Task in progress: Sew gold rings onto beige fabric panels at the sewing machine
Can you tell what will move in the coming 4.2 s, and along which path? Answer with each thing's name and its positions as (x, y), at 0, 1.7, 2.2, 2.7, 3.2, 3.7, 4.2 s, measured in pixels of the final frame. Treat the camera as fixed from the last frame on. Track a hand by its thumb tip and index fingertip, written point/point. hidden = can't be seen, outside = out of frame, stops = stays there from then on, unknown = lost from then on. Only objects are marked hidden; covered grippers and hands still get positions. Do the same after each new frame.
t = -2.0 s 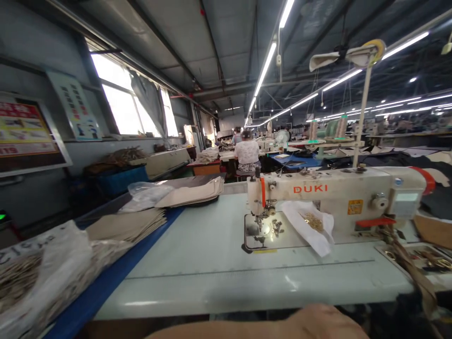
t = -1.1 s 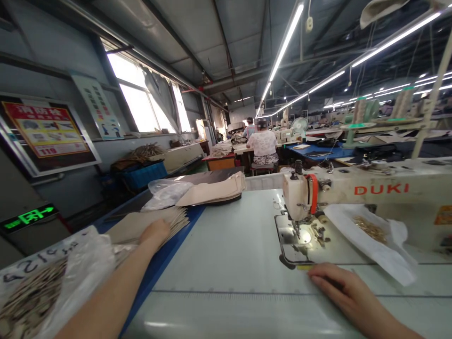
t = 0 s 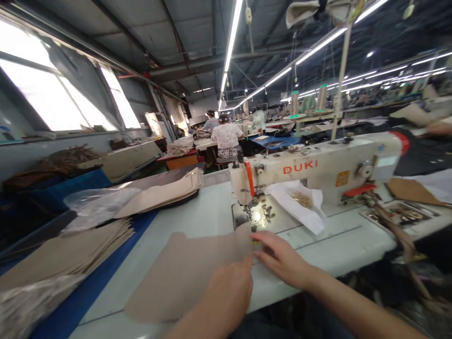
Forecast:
beige fabric panel: (191, 274) (214, 276) (215, 276) (217, 275) (213, 277) (204, 277) (209, 272)
left hand: (240, 274)/(248, 269) outside outside outside outside unknown
right hand: (259, 251)/(249, 243) (246, 263)/(239, 259) (246, 264)/(239, 261) (246, 264)/(240, 260) (246, 263)/(240, 261) (247, 261)/(239, 261) (246, 245)/(240, 250)

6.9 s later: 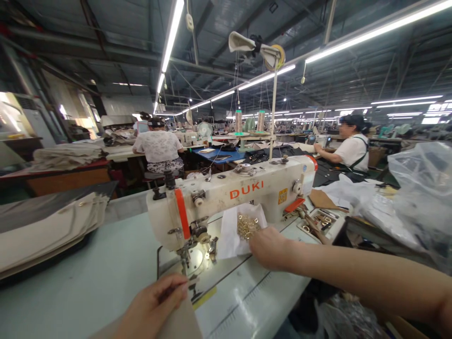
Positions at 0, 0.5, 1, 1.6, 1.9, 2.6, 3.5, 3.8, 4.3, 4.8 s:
white wrapper of gold rings: (242, 230) hidden hidden (234, 222) (244, 228) (242, 226) (239, 228) stops
small gold ring: hidden hidden hidden hidden hidden hidden hidden hidden (228, 234) (192, 277)

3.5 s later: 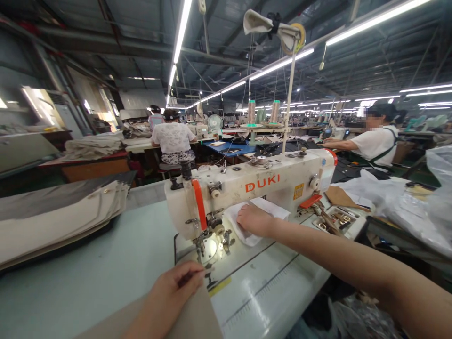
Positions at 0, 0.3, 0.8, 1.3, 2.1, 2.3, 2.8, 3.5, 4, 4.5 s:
small beige fabric strip: (207, 270) (206, 270) (206, 268) (204, 272) (196, 270) (194, 268) (197, 267) (195, 272) (193, 276) (194, 279)
small gold ring: hidden hidden (242, 226) (208, 265) (200, 268) (198, 266) (200, 265) (199, 271) stops
left hand: (204, 274)/(204, 284) (203, 274)/(205, 281) (202, 274)/(203, 282) (199, 278)/(204, 283) (194, 273)/(194, 285) (196, 269)/(195, 281) (197, 270)/(197, 282) (200, 269)/(199, 269) (198, 270)/(195, 269) (201, 277)/(197, 278)
right hand: (242, 224)/(243, 227) (242, 223)/(242, 227) (239, 231)/(236, 228) (210, 265)/(213, 261) (200, 270)/(205, 268) (197, 267)/(205, 263) (200, 265)/(205, 264) (198, 274)/(202, 271) (198, 273)/(201, 268) (197, 276)/(201, 273)

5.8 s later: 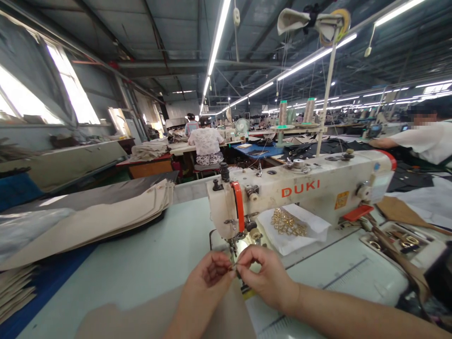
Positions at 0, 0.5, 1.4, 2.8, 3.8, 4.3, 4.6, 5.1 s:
beige fabric panel: (162, 318) (162, 318) (162, 318) outside outside (194, 331) (195, 316) (208, 296)
small beige fabric strip: (234, 267) (232, 268) (233, 267) (235, 265) (241, 265) (239, 262) stops
left hand: (236, 273)/(228, 269) (230, 272)/(229, 275) (231, 269)/(233, 273) (234, 284)/(235, 276) (238, 272)/(241, 278) (237, 272)/(240, 278) (237, 272)/(240, 281) (240, 270)/(242, 274)
right hand: (240, 269)/(240, 273) (235, 273)/(237, 266) (236, 268)/(233, 274) (242, 272)/(245, 275) (263, 296)/(258, 297) (250, 306)/(253, 296) (248, 304)/(253, 306) (249, 308)/(254, 308)

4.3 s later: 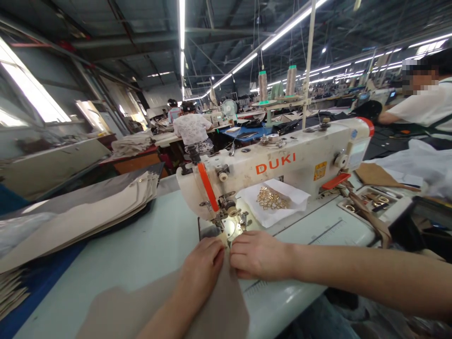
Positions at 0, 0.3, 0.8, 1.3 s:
beige fabric panel: (166, 306) (167, 296) (178, 282) (181, 280)
right hand: (233, 276)/(236, 267) (232, 274)/(238, 275) stops

